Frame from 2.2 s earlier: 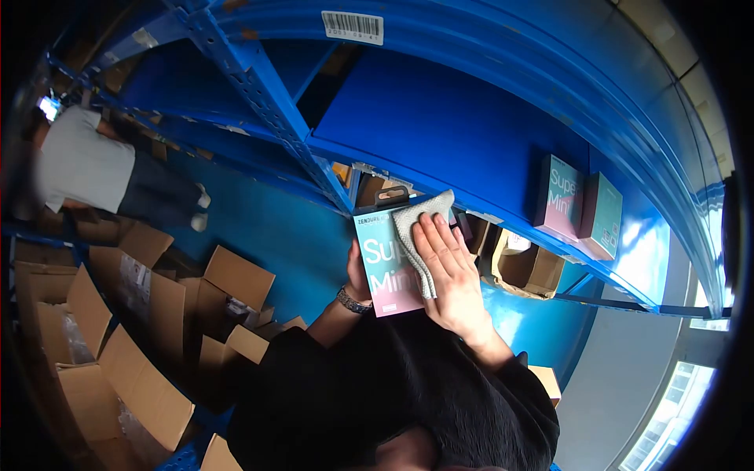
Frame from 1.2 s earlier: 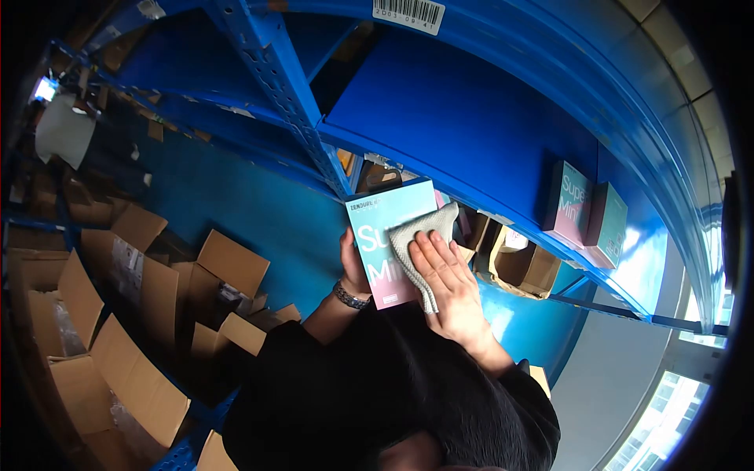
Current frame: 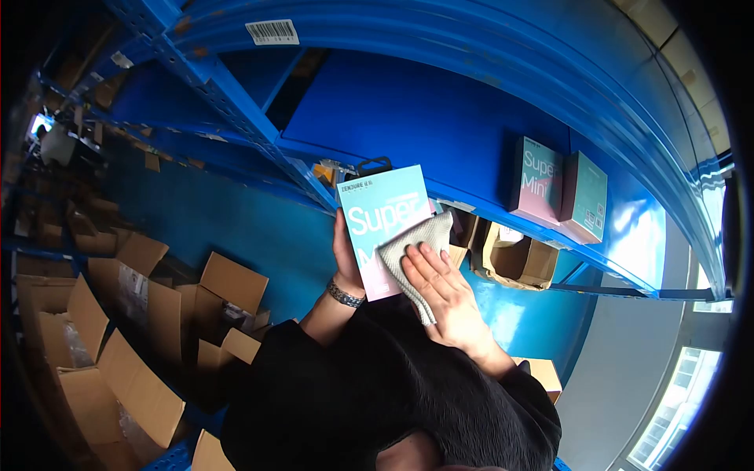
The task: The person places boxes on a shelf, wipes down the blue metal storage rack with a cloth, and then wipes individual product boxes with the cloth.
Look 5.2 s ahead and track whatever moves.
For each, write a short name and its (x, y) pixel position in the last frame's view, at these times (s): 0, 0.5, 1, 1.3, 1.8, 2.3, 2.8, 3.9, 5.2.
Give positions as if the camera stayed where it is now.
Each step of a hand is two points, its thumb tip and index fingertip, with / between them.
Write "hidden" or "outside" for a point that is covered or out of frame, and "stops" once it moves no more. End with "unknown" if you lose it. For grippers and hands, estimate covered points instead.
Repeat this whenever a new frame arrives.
teal and pink Super Mini box: (386, 231) (419, 232) (419, 244) (398, 241) (408, 214) (385, 196) (389, 183) (403, 196) (395, 239)
gray cleaning cloth: (415, 257) (437, 286) (445, 292) (445, 291) (421, 269) (432, 219) (390, 228) (448, 217) (406, 190)
left hand: (338, 210)/(379, 189) (369, 216)/(411, 197) (373, 239)/(416, 214) (354, 243)/(390, 213) (359, 216)/(418, 195) (346, 189)/(392, 172) (345, 179)/(399, 165) (367, 189)/(394, 175) (384, 193)/(413, 191)
right hand: (422, 312)/(406, 264) (440, 336)/(417, 294) (450, 340)/(425, 307) (449, 338)/(427, 304) (411, 312)/(397, 274) (407, 264)/(404, 219) (381, 271)/(369, 229) (445, 255)/(445, 212) (405, 238)/(398, 190)

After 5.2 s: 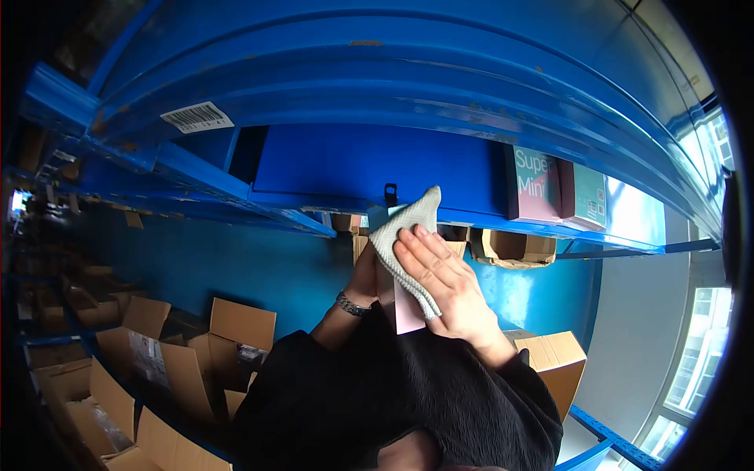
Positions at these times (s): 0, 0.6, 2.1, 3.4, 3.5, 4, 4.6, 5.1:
teal and pink Super Mini box: (398, 277) (375, 234) (366, 245) (393, 260) (379, 249) (350, 228) (372, 258) (428, 254)
gray cleaning cloth: (404, 245) (392, 292) (389, 304) (400, 273) (394, 280) (392, 300) (456, 306) (451, 299)
left hand: (376, 233)/(405, 220) (336, 220)/(377, 207) (337, 231)/(369, 206) (371, 245)/(393, 222) (359, 238)/(384, 212) (322, 216)/(352, 201) (359, 228)/(395, 190) (427, 231)/(463, 231)
right hand: (413, 296)/(396, 248) (415, 339)/(388, 298) (406, 347)/(382, 310) (410, 320)/(395, 275) (406, 326)/(389, 283) (408, 342)/(386, 306) (462, 336)/(449, 295) (445, 341)/(442, 297)

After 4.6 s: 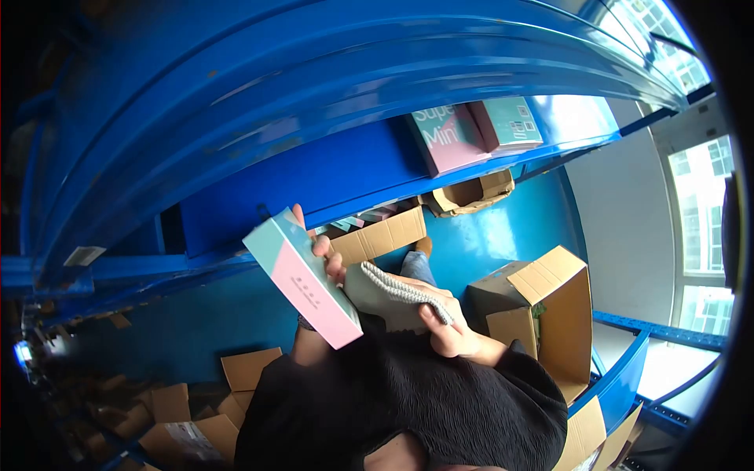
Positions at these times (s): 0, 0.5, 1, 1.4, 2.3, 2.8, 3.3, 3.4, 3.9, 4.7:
teal and pink Super Mini box: (304, 279) (360, 250) (424, 252) (461, 277) (473, 267) (464, 280) (485, 300) (467, 296) (520, 306) (539, 313)
gray cleaning cloth: (391, 299) (386, 293) (454, 278) (517, 270) (537, 282) (548, 292) (539, 316) (543, 319) (571, 325) (566, 319)
left hand: (278, 258)/(299, 205) (349, 228)/(386, 212) (368, 264)/(409, 245) (428, 276)/(459, 249) (455, 248)/(479, 242) (473, 263)/(500, 268) (469, 265)/(496, 276) (447, 260)/(477, 273) (517, 273)/(538, 285) (520, 295)/(545, 290)
right hand: (411, 325)/(378, 292) (399, 334)/(372, 296) (448, 321)/(434, 277) (502, 310)/(505, 265) (515, 317)/(531, 273) (518, 318)/(550, 282) (510, 333)/(543, 298) (513, 336)/(545, 300) (546, 345)/(575, 313) (544, 349)/(564, 312)

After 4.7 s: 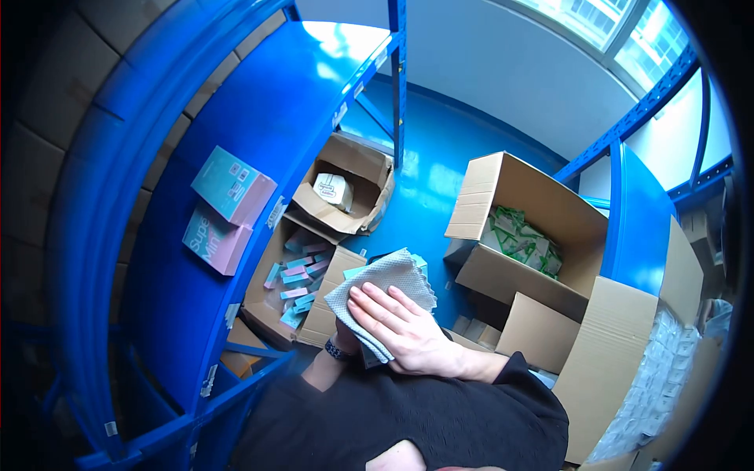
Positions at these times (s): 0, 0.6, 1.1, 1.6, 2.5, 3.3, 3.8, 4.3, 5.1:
teal and pink Super Mini box: (379, 300) (338, 313) (382, 338) (405, 364) (388, 378) (342, 332) (350, 345) (318, 314) (220, 293)
gray cleaning cloth: (377, 300) (343, 320) (377, 382) (386, 417) (389, 440) (352, 387) (372, 363) (328, 358) (422, 283)
left hand: (337, 305)/(361, 279) (297, 297)/(332, 281) (344, 311)/(423, 320) (377, 350)/(449, 354) (350, 373)/(415, 359) (308, 327)/(363, 311) (322, 319)/(364, 317) (284, 296)/(326, 277) (193, 310)/(206, 274)
right hand: (378, 344)/(352, 303) (334, 362)/(318, 318) (350, 400)/(353, 372) (356, 432)/(362, 411) (369, 461)/(367, 441) (345, 415)/(332, 381) (362, 393)/(366, 357) (328, 396)/(310, 360) (424, 283)/(419, 286)

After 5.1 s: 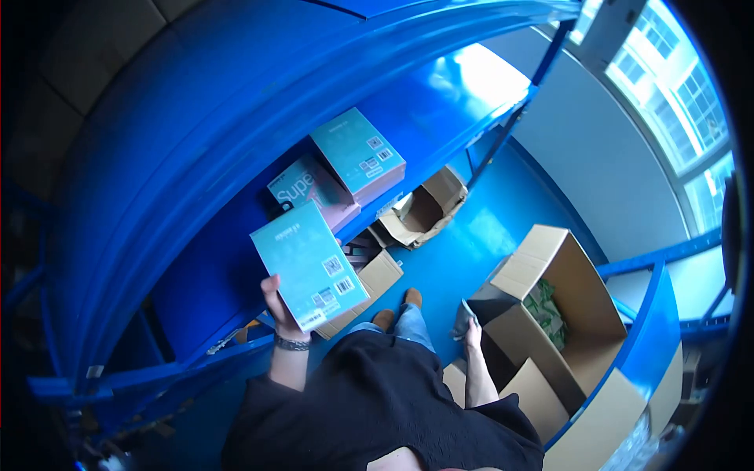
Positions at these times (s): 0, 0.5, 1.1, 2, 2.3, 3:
teal and pink Super Mini box: (309, 266) (301, 200) (302, 198) (310, 192) stops
gray cleaning cloth: (464, 320) (473, 326) (481, 307) (398, 345) (372, 369) (320, 381)
left hand: (270, 274)/(295, 238) (270, 199)/(279, 191) (271, 194)/(276, 187) (385, 349)/(387, 319) (361, 367)/(365, 346) (315, 387)/(302, 380)
right hand: (468, 321)/(460, 322) (467, 321)/(466, 333) (479, 291)/(471, 299) (423, 329)/(404, 329) (393, 361)/(380, 358) (320, 377)/(321, 379)

